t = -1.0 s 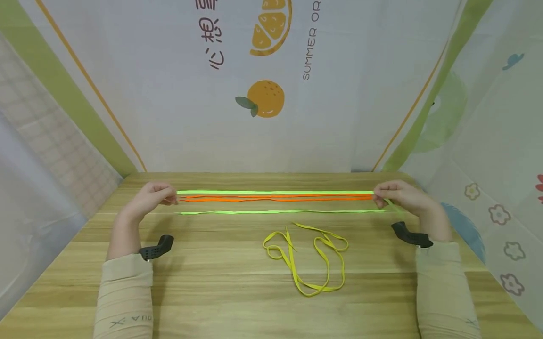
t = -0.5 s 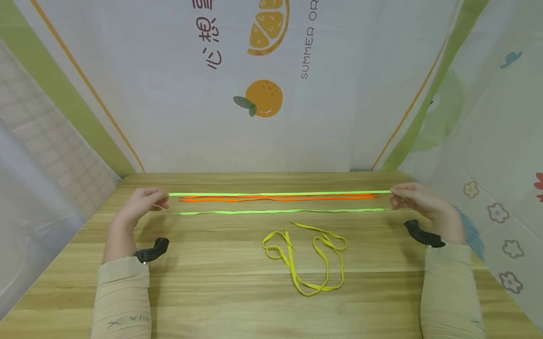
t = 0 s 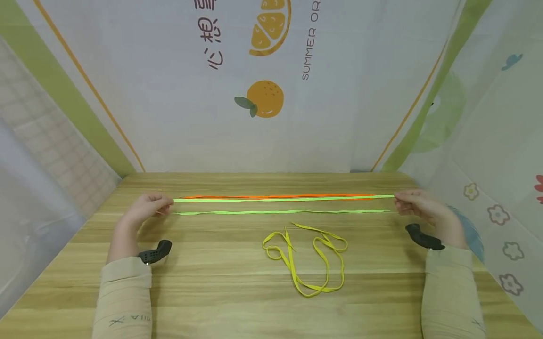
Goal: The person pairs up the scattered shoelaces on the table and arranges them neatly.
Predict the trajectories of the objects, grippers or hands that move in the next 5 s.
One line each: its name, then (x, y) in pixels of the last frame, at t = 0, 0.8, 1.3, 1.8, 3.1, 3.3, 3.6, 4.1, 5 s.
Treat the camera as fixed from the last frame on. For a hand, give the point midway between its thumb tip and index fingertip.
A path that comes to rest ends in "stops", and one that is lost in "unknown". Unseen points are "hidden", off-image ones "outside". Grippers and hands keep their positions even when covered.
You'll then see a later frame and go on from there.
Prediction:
neon green shoelace: (283, 200) (284, 206) (284, 210) stops
left hand: (167, 203) (170, 211) (172, 213) (172, 214) (174, 214) (174, 213) (174, 213) (173, 210) (178, 197)

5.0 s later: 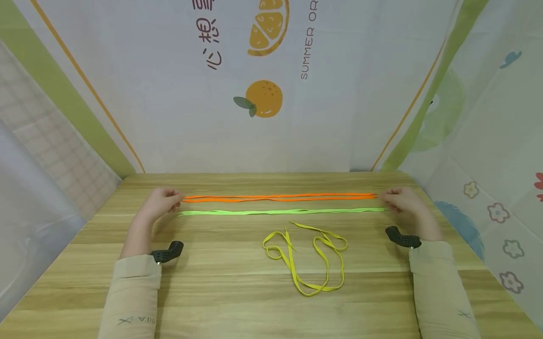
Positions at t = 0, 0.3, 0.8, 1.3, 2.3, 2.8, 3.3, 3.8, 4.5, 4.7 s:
left hand: (178, 198) (185, 195) (204, 194) (224, 198) (271, 236) (283, 254) (287, 267) (286, 274) (279, 277) (279, 277)

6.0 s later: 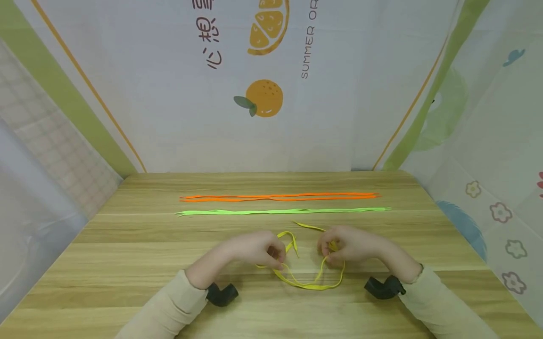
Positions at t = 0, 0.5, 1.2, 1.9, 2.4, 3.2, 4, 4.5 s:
yellow shoelace: (316, 279) (314, 271) (310, 256) (300, 229) (293, 221) (290, 212) (286, 211) (285, 212)
left hand: (276, 269) (274, 258) (266, 245) (245, 233) (226, 224) (206, 216) (195, 219) (185, 220)
right hand: (323, 260) (321, 254) (323, 247) (331, 237) (336, 230) (350, 218) (363, 213) (369, 212)

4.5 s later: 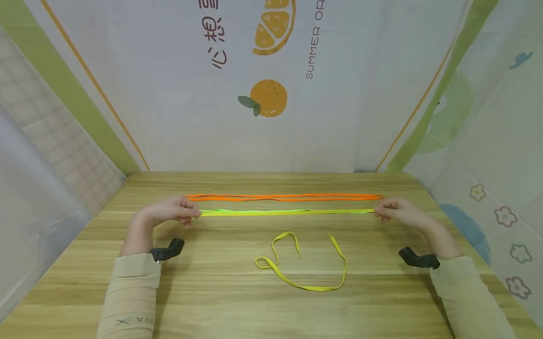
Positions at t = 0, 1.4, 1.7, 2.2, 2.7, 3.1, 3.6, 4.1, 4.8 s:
yellow shoelace: (288, 213) (288, 223) stops
left hand: (188, 219) (179, 224) (178, 225) (182, 226) (180, 223) stops
right hand: (372, 213) (388, 221) (389, 222) (390, 222) (392, 224) (393, 225) (392, 225) stops

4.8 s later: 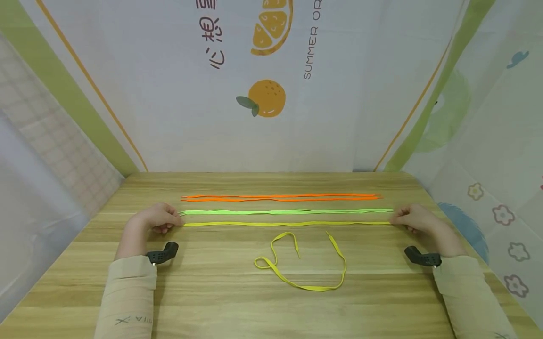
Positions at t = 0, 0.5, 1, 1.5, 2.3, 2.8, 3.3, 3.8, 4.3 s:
left hand: (175, 224) (178, 216) (192, 203) (213, 203) (243, 223) (254, 240) (260, 254) (258, 263) (258, 265)
right hand: (388, 221) (387, 216) (380, 210) (369, 209) (348, 224) (337, 239) (333, 258) (337, 271) (337, 275)

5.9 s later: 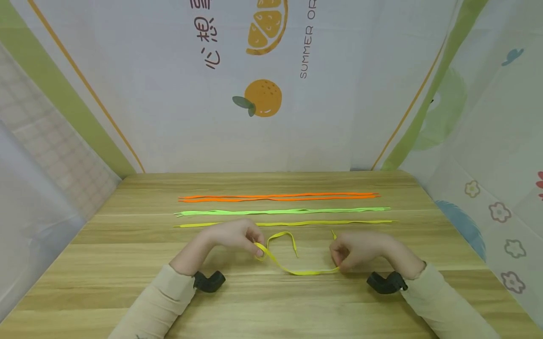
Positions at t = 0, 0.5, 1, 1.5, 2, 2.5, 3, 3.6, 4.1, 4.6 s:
yellow shoelace: (281, 266) (279, 255) (277, 247) (274, 236) (275, 233) (275, 230) (276, 226) (280, 220) stops
left hand: (257, 256) (255, 247) (252, 240) (243, 238) (228, 238) (213, 237) (200, 232) (186, 226) (178, 223) (171, 224)
right hand: (337, 268) (334, 263) (334, 253) (338, 244) (346, 238) (353, 234) (360, 227) (367, 221) (373, 220) (380, 220)

